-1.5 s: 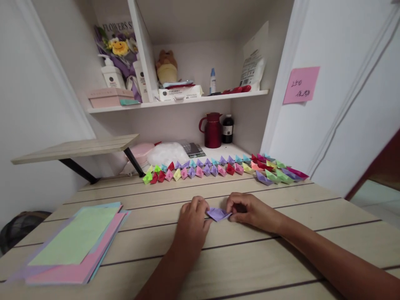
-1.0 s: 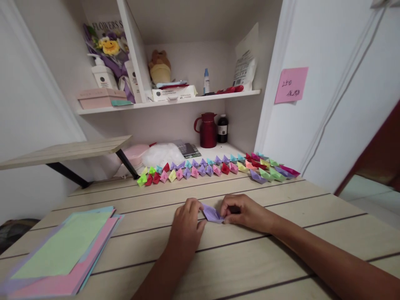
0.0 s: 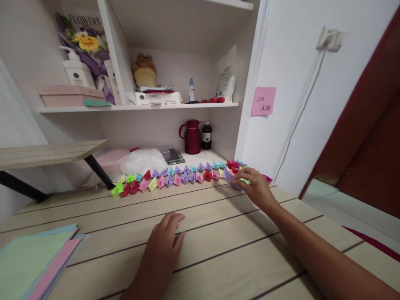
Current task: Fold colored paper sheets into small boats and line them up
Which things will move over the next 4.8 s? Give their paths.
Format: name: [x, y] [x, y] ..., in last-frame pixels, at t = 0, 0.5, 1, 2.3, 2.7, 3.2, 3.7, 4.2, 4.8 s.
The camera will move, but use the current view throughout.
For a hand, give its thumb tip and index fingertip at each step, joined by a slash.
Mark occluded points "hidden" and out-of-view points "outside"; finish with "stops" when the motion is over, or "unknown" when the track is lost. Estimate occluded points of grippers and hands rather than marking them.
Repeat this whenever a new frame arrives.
purple paper boat: [236, 183] [227, 185] stops
left hand: [179, 232]/[186, 219] [183, 240]/[191, 228] [183, 240]/[193, 234] stops
right hand: [233, 181]/[232, 182] [233, 187]/[232, 188] [239, 184]/[233, 181] [244, 195]/[238, 195] [243, 196]/[238, 196] [242, 195]/[238, 197] [243, 188]/[242, 190] [238, 189]/[240, 180] [242, 188]/[240, 181]

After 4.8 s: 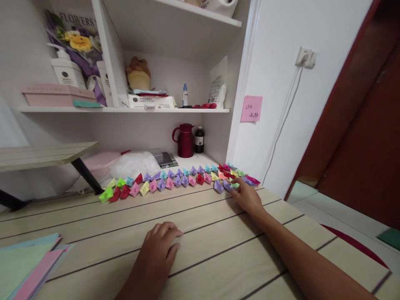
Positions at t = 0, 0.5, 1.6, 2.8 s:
right hand: [233, 191]/[231, 184] [208, 201]/[207, 197] [214, 198]/[216, 198] [218, 203]/[216, 201]

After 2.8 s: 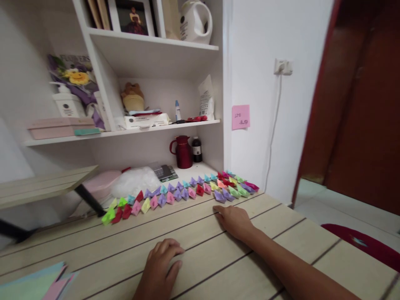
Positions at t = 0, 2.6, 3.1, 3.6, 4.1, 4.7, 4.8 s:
light green paper sheet: [26, 287] outside [158, 257] [174, 252] [174, 260] [167, 266] [165, 269]
left hand: [179, 262]/[186, 255] outside [138, 241]/[146, 235] [147, 244]/[130, 236] [163, 265]/[156, 232] [161, 260]/[156, 235] [162, 261]/[158, 235]
right hand: [219, 215]/[217, 212] [192, 237]/[188, 230] [197, 217]/[180, 224] [188, 239]/[190, 210] [184, 242]/[184, 237] [185, 237]/[180, 242] [183, 242]/[174, 252]

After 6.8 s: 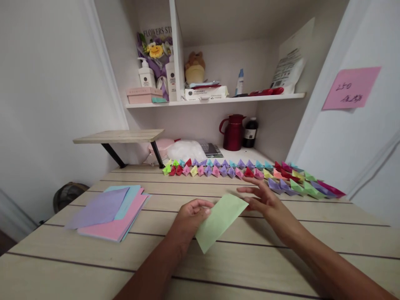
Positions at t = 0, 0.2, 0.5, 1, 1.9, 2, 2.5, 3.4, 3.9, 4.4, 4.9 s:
light green paper sheet: [220, 221] [224, 228] [219, 214] [223, 222] [225, 218] [226, 218] [229, 222] [229, 212] [235, 211] [227, 220] [251, 235]
left hand: [215, 211]/[213, 209] [218, 214]/[218, 215] [197, 204]/[200, 199] [218, 230]/[230, 229] [219, 246]/[236, 231] [218, 246]/[236, 233] [216, 248]/[238, 243] [233, 238]/[237, 233] [219, 213]/[223, 217] [223, 213]/[222, 217] [220, 216]/[221, 229]
right hand: [245, 196]/[243, 181] [242, 212]/[236, 189] [240, 212]/[233, 218] [240, 230]/[238, 232] [234, 217]/[233, 207] [236, 216]/[238, 207] [240, 220]/[240, 209] [240, 212]/[240, 204] [239, 197]/[233, 207] [230, 220]/[221, 211] [238, 221]/[243, 227]

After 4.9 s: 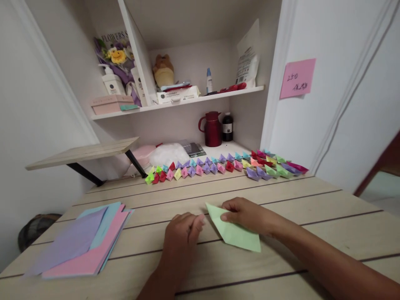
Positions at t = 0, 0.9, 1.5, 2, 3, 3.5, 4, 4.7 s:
light green paper sheet: [234, 230] [239, 229] [234, 227] [226, 227] [210, 212] [207, 206] [203, 210] [204, 207]
left hand: [202, 218]/[206, 232] [237, 268]/[235, 234] [233, 268]/[229, 230] [234, 267]/[227, 229] [208, 235]/[207, 210] [190, 207]/[177, 195] [188, 207]/[187, 208] [187, 214]/[190, 209]
right hand: [220, 219]/[227, 224] [226, 218]/[223, 212] [222, 215]/[216, 208] [222, 214]/[209, 216] [230, 224]/[211, 212] [215, 203]/[217, 207] [210, 210]/[205, 204] [216, 206]/[218, 206]

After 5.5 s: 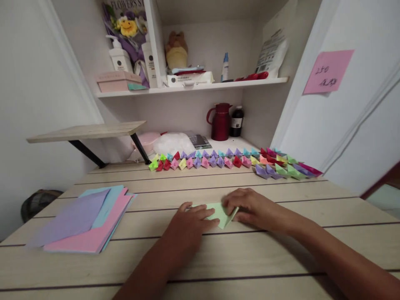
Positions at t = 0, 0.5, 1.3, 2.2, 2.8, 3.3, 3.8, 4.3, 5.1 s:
light green paper sheet: [221, 214] [218, 213] [219, 212] [213, 213] [213, 211] [213, 192] [209, 196] [221, 206] [210, 205]
left hand: [197, 233]/[222, 226] [196, 236]/[225, 230] [199, 236]/[224, 225] [210, 237]/[225, 229] [209, 223]/[221, 219] [208, 203]/[204, 199] [208, 202]/[204, 215] [211, 206]/[205, 216] [199, 196]/[202, 204]
right hand: [233, 215]/[227, 217] [223, 205]/[226, 206] [235, 190]/[236, 190] [218, 216]/[219, 208] [215, 211]/[222, 210] [216, 198]/[226, 202] [215, 199]/[223, 205] [217, 203]/[225, 207] [227, 186]/[216, 190]

